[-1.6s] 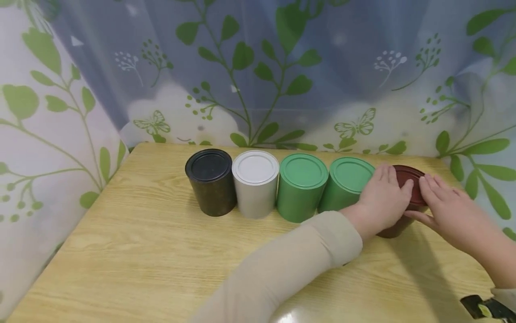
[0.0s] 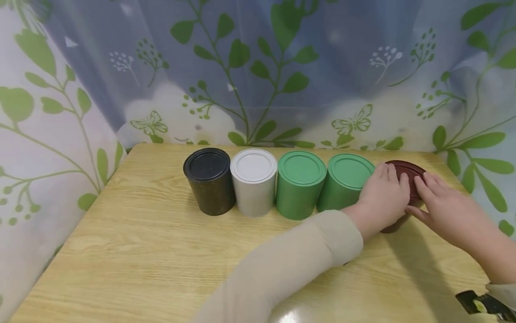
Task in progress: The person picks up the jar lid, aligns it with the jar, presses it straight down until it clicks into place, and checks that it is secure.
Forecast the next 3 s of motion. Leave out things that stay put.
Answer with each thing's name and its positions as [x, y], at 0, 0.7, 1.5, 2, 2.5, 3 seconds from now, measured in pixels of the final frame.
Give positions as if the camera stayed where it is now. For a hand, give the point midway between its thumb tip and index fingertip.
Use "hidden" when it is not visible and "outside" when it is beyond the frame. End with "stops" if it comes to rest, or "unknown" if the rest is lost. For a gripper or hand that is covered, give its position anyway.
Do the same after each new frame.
left hand: [400, 190] [396, 183] [388, 186] [398, 192] [400, 187] [388, 205]
right hand: [401, 193] [397, 190] [396, 183] [393, 182] [400, 186] [390, 184]

